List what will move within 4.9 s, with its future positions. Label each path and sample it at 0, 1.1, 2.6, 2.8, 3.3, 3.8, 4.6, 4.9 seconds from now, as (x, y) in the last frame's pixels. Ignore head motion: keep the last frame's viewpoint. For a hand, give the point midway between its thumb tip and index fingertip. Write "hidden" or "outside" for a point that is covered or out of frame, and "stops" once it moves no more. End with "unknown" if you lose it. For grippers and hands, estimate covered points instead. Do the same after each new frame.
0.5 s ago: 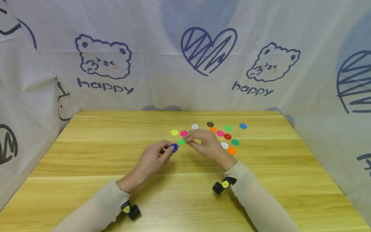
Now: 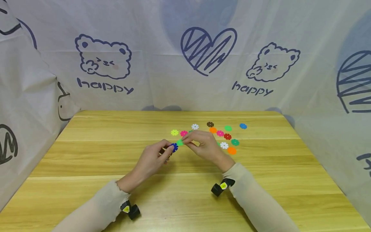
chain of interlocked plastic snowflake discs: (173, 151) (168, 158) (165, 170) (166, 170) (164, 167) stops
light green snowflake disc: (180, 143) (178, 147) (179, 155) (179, 155) (176, 153) stops
left hand: (174, 147) (174, 148) (177, 155) (176, 156) (174, 153) stops
right hand: (182, 143) (180, 144) (178, 148) (180, 145) (189, 135) (200, 130) (223, 142) (226, 145)

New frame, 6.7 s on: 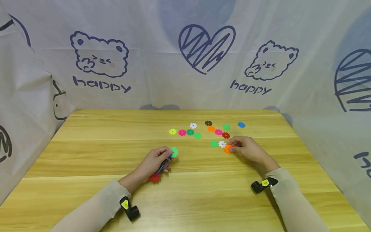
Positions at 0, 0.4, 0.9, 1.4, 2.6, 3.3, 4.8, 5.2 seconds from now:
chain of interlocked plastic snowflake discs: (163, 166) (163, 166) (163, 166) (163, 166) (165, 167) (166, 167) (167, 166) (171, 168)
orange snowflake disc: (228, 149) (223, 149) (216, 149) (204, 148) (186, 148) (185, 148) stops
right hand: (225, 146) (222, 147) (214, 147) (203, 147) (188, 147) (187, 148) (185, 147) (184, 148)

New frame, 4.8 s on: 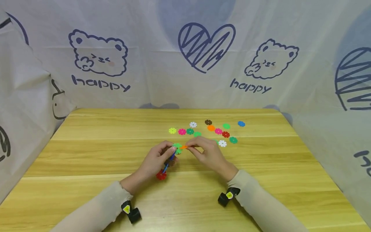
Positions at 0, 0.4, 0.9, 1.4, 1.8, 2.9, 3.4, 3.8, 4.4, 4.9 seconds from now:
chain of interlocked plastic snowflake discs: (167, 166) (171, 167) (170, 171) (168, 173) (169, 172) (168, 171) (166, 171) (166, 171) (164, 170) (162, 170)
light green snowflake disc: (177, 149) (179, 152) (176, 155) (175, 156) (174, 157) (173, 157) (173, 158) (173, 158) (172, 158) (168, 152)
light green snowflake disc: (215, 143) (215, 143) (215, 143) (215, 143) (215, 143) (215, 143) (214, 143) (214, 144) (213, 143) (206, 144)
right hand: (185, 147) (183, 147) (182, 150) (182, 150) (191, 142) (209, 141) (211, 141) (211, 141) (210, 141) (203, 140)

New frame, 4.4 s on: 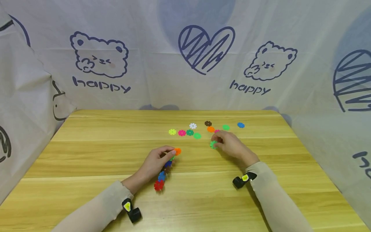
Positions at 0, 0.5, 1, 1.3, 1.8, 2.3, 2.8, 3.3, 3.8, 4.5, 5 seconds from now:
chain of interlocked plastic snowflake discs: (164, 171) (162, 171) (162, 169) (162, 169) (163, 167) (163, 168) (165, 169) (167, 160) (163, 170) (165, 176) (165, 180)
light green snowflake disc: (172, 159) (168, 153) (167, 152) (167, 152) (167, 154) (169, 156) (169, 158) (168, 158) (168, 156) (171, 163) (170, 166)
orange snowflake disc: (177, 151) (177, 150) (176, 148) (176, 149) (178, 150) (180, 151) (180, 153) (179, 154) (179, 154) (177, 158) (175, 160)
light green snowflake disc: (213, 144) (206, 145) (198, 145) (195, 145) (190, 147) (188, 148) (187, 151) (185, 152) (184, 151) (183, 154) (182, 157)
right hand: (210, 142) (203, 141) (197, 142) (194, 142) (190, 144) (189, 145) (187, 147) (186, 148) (185, 147) (183, 150) (181, 151)

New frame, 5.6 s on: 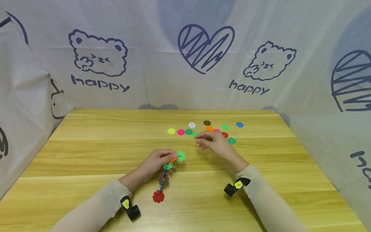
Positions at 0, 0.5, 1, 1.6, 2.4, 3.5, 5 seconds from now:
white snowflake disc: (222, 144) (222, 144) (222, 144) (222, 144) (222, 143) (204, 140) (187, 151)
right hand: (194, 139) (210, 135) (217, 140) (219, 142) (220, 140) (203, 139) (187, 149)

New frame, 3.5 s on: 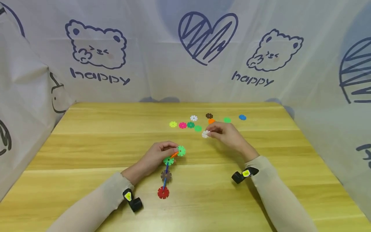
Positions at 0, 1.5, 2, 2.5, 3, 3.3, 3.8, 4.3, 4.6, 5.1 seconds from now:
chain of interlocked plastic snowflake discs: (166, 175) (166, 175) (164, 176) (159, 173) (160, 173) (162, 170) stops
white snowflake disc: (206, 134) (188, 145) (186, 147) (185, 149) (185, 149) (187, 145) stops
left hand: (178, 148) (178, 148) (178, 149) (177, 148) (177, 147) (177, 144) (182, 141) (185, 144) stops
right hand: (205, 133) (188, 143) (187, 145) (186, 147) (185, 146) (186, 144) (186, 143) (185, 141) (188, 140) (199, 134)

